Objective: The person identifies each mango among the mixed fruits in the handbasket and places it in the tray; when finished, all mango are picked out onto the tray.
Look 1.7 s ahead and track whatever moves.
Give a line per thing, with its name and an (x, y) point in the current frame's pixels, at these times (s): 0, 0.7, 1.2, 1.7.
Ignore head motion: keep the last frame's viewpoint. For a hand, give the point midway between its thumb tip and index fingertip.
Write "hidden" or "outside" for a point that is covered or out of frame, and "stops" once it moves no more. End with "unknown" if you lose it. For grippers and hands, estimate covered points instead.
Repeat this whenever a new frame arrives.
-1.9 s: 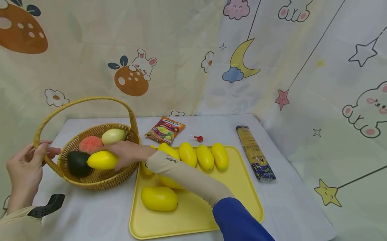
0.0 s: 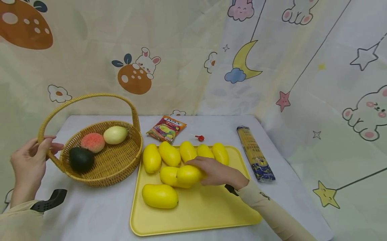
yellow mango: (190, 175) (203, 182) (203, 187) (203, 188)
right hand: (194, 175) (206, 182) (207, 186) (208, 187)

